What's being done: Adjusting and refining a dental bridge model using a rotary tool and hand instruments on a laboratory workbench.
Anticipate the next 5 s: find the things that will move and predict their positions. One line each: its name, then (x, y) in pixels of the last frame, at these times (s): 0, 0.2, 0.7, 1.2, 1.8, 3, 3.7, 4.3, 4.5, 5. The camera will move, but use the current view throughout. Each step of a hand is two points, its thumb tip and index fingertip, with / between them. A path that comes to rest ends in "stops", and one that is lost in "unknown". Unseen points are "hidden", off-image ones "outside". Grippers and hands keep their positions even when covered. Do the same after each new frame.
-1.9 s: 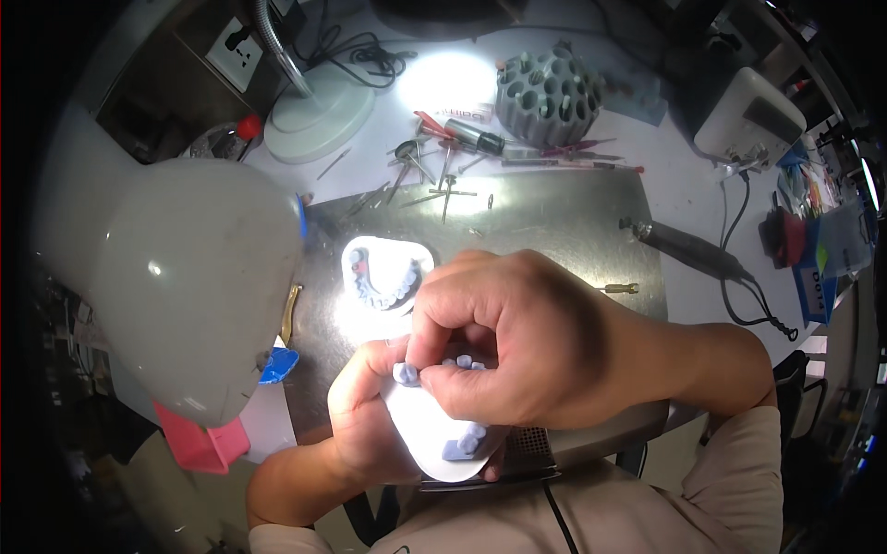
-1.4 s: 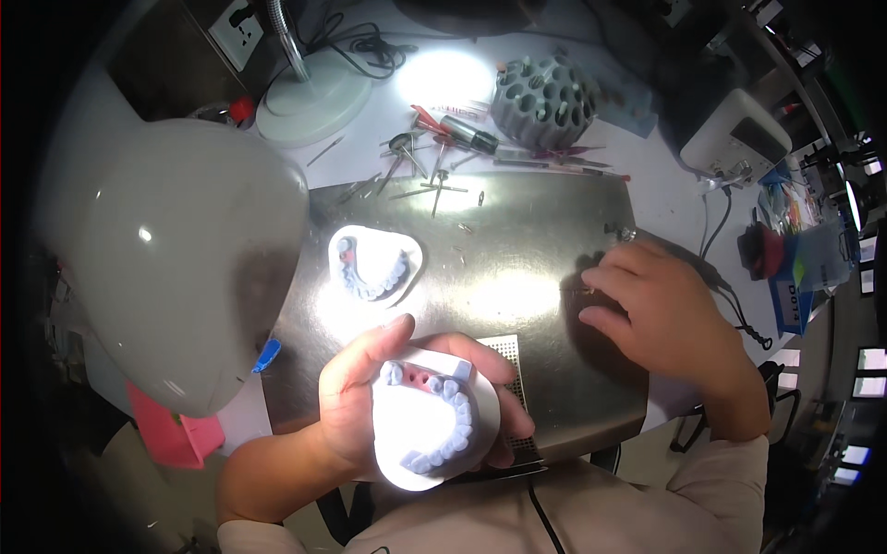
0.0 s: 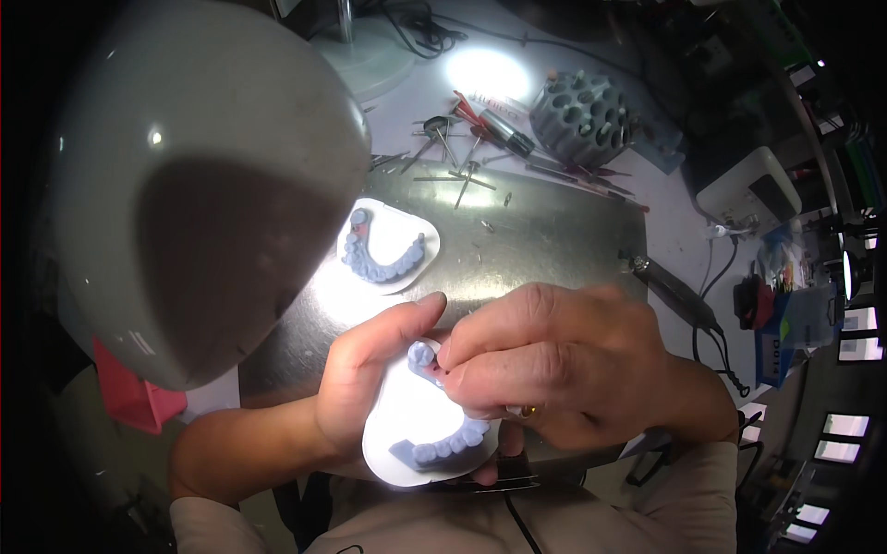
blue dental model on white base with two implant holes: (427, 420) (427, 423) (429, 417) (436, 431) (440, 434) (417, 322) (425, 352) (421, 361) (434, 355) (415, 349)
gold-handled screwdriver: (524, 409) (509, 316) (507, 365) (564, 340) (571, 367) hidden hidden hidden hidden hidden
left hand: (418, 291)/(519, 366) (410, 293)/(509, 384) (416, 295)/(513, 359) (385, 283)/(513, 365) (407, 295)/(510, 372) (472, 424)/(394, 256) (470, 446)/(402, 271) (480, 436)/(416, 292) (481, 434)/(415, 283) (478, 420)/(406, 280)
right hand: (469, 402)/(465, 366) (475, 365)/(473, 331) (468, 399)/(468, 353) (486, 410)/(490, 354) (484, 419)/(499, 371) (497, 219)/(493, 210) (462, 316)/(451, 293) (472, 349)/(451, 339) (468, 304)/(452, 297) (461, 333)/(447, 309)

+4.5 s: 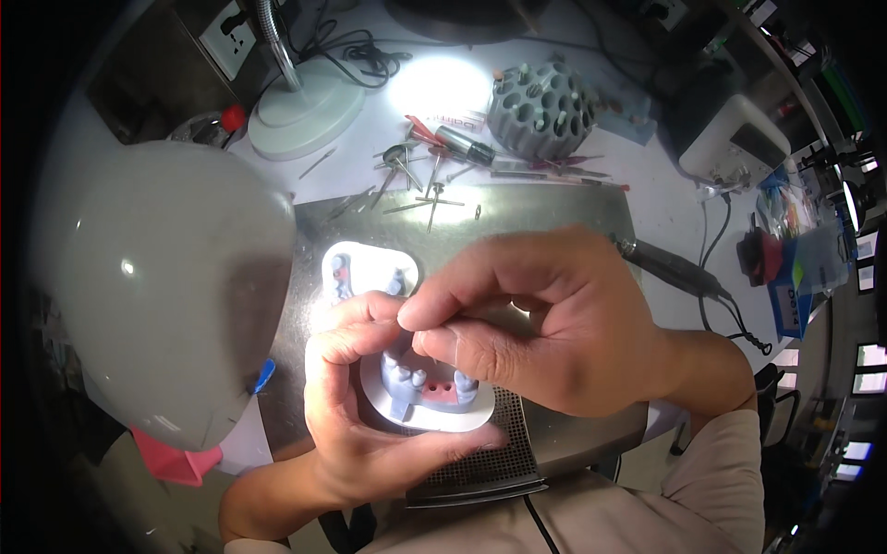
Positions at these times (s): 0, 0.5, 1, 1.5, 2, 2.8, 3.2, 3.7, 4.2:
blue dental model on white base with two implant holes: (424, 382) (407, 378) (406, 376) (412, 379) (410, 377) (407, 372) (402, 371) (401, 376) (410, 382)
left hand: (485, 446)/(391, 320) (481, 433)/(384, 318) (478, 433)/(386, 318) (484, 433)/(393, 322) (482, 427)/(395, 321) (476, 421)/(391, 310) (471, 423)/(381, 306) (475, 429)/(371, 322) (479, 432)/(396, 315)
right hand: (437, 336)/(418, 333) (440, 361)/(421, 342) (435, 356)/(416, 340) (438, 349)/(420, 326) (438, 346)/(419, 335) (438, 344)/(425, 323) (445, 350)/(433, 351) (463, 365)/(454, 350) (465, 364)/(467, 360)

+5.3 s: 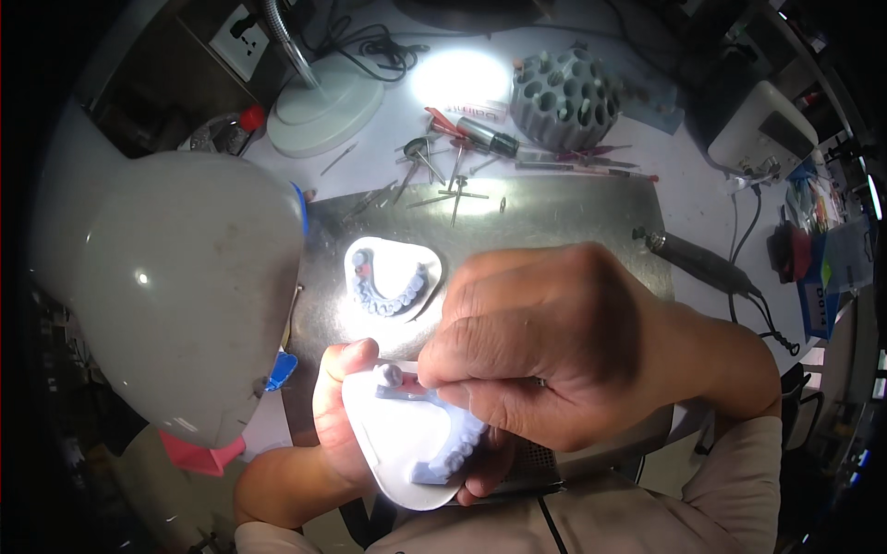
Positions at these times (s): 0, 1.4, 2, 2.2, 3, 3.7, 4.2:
blue dental model on white base with two implant holes: (413, 435) (399, 348) (417, 367) (427, 366) (416, 373) (422, 385) (430, 394)
small metal implant abutment: hidden (401, 339) (418, 358) (428, 360) (429, 368) (430, 374) hidden
left hand: (346, 329)/(496, 400) (467, 429)/(374, 287) (485, 459)/(390, 312) (489, 450)/(397, 314) (492, 418)/(414, 315) (491, 446)/(425, 350) (496, 441)/(435, 368)
right hand: (457, 383)/(440, 372) (494, 255)/(496, 242) (476, 237)/(468, 226) (468, 287)/(453, 283) (467, 344)/(456, 338) (457, 378)/(447, 363) (477, 401)/(465, 390)

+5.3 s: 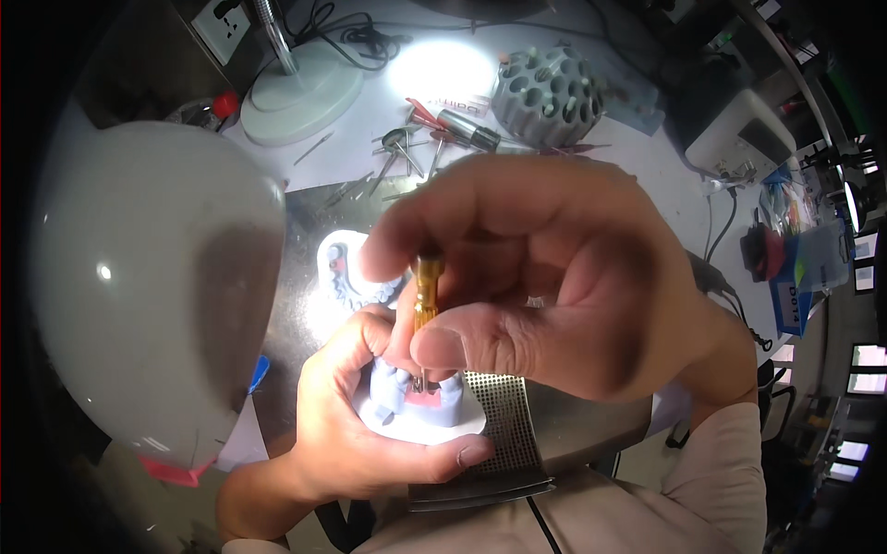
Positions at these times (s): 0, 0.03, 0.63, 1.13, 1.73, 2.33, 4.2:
blue dental model on white base with two implant holes: (420, 402) (422, 401) (434, 412) (452, 428) (454, 432) (453, 436) (446, 438)
gold-handled screwdriver: (425, 310) (426, 311) (444, 319) (485, 326) (478, 386) (498, 354) (499, 363)
small metal implant abutment: (420, 385) (422, 385) (437, 398) (454, 416) (459, 421) (458, 424) (445, 426)
left hand: (482, 451)/(416, 369) (481, 451)/(415, 370) (486, 463)/(431, 390) (497, 473)/(450, 409) (498, 476)/(452, 412) (493, 478)/(455, 420) (492, 482)/(448, 421)
right hand: (437, 357)/(393, 265) (431, 357)/(390, 274) (443, 358)/(421, 315) (452, 384)/(513, 346) (469, 414)/(510, 355) (466, 402)/(519, 364) (475, 392)/(498, 368)

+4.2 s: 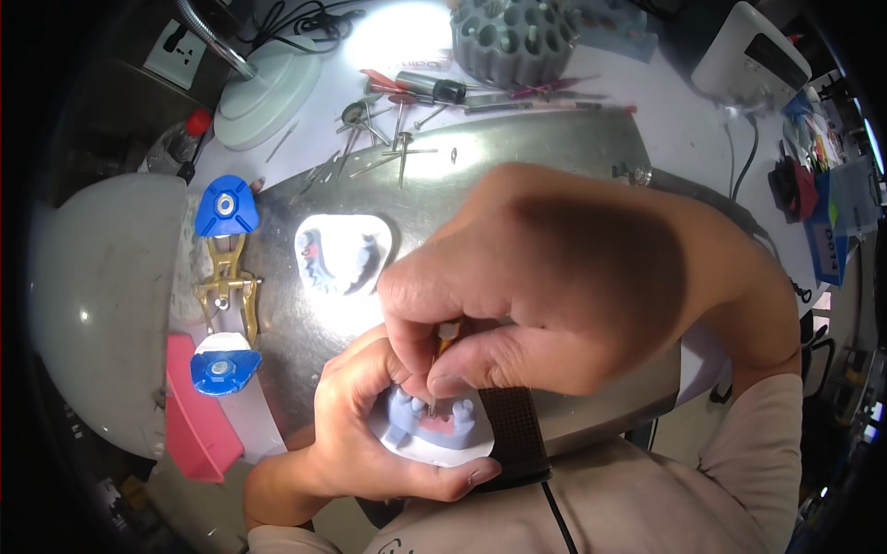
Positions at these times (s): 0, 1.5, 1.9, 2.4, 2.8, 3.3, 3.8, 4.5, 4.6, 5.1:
blue dental model on white base with two implant holes: (432, 422) (442, 423) (442, 423) (436, 410) (449, 400) (410, 371) (347, 332) (355, 348) (356, 348) (356, 355)
gold-handled screwdriver: (443, 348) (462, 332) (454, 335) (458, 345) (509, 352) hidden hidden hidden hidden hidden
small metal implant abutment: (431, 410) (447, 410) (445, 410) (455, 400) (463, 392) (420, 360) (358, 337) (378, 341) stops
small metal implant abutment: (453, 155) (453, 155) (453, 155) (453, 155) (453, 155) (453, 155) (423, 208) (358, 337) (361, 338) hidden
left hand: (485, 469)/(433, 404) (496, 459)/(448, 400) (488, 465)/(444, 403) (493, 459)/(439, 353) (491, 448)/(448, 340) (480, 422)/(402, 299) (441, 393)/(312, 266) (442, 374)/(315, 271) (441, 379)/(317, 270) (452, 414)/(338, 273)
right hand: (426, 380)/(460, 350) (457, 396)/(487, 349) (447, 392)/(455, 356) (445, 406)/(466, 362) (470, 406)/(497, 369) (533, 188)/(522, 180) (446, 170)/(422, 167) (389, 334)/(363, 321) (398, 331)/(366, 321) (388, 324)/(362, 308)

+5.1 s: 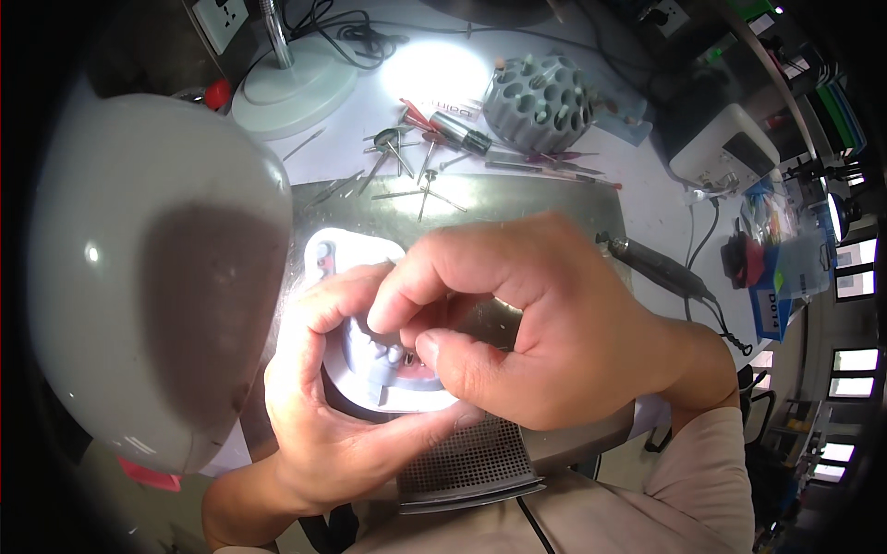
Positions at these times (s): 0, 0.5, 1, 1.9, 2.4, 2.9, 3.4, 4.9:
left hand: (463, 429)/(382, 287) (462, 432)/(380, 281) (465, 433)/(375, 285) (463, 430)/(390, 284) (456, 437)/(368, 286) (457, 430)/(378, 276) (451, 418)/(359, 287) (456, 439)/(381, 293)
right hand: (438, 340)/(418, 323) (424, 322)/(419, 293) (435, 337)/(425, 317) (425, 340)/(431, 325) (435, 352)/(432, 343) (431, 334)/(413, 316) (445, 350)/(433, 332) (443, 333)/(419, 333)

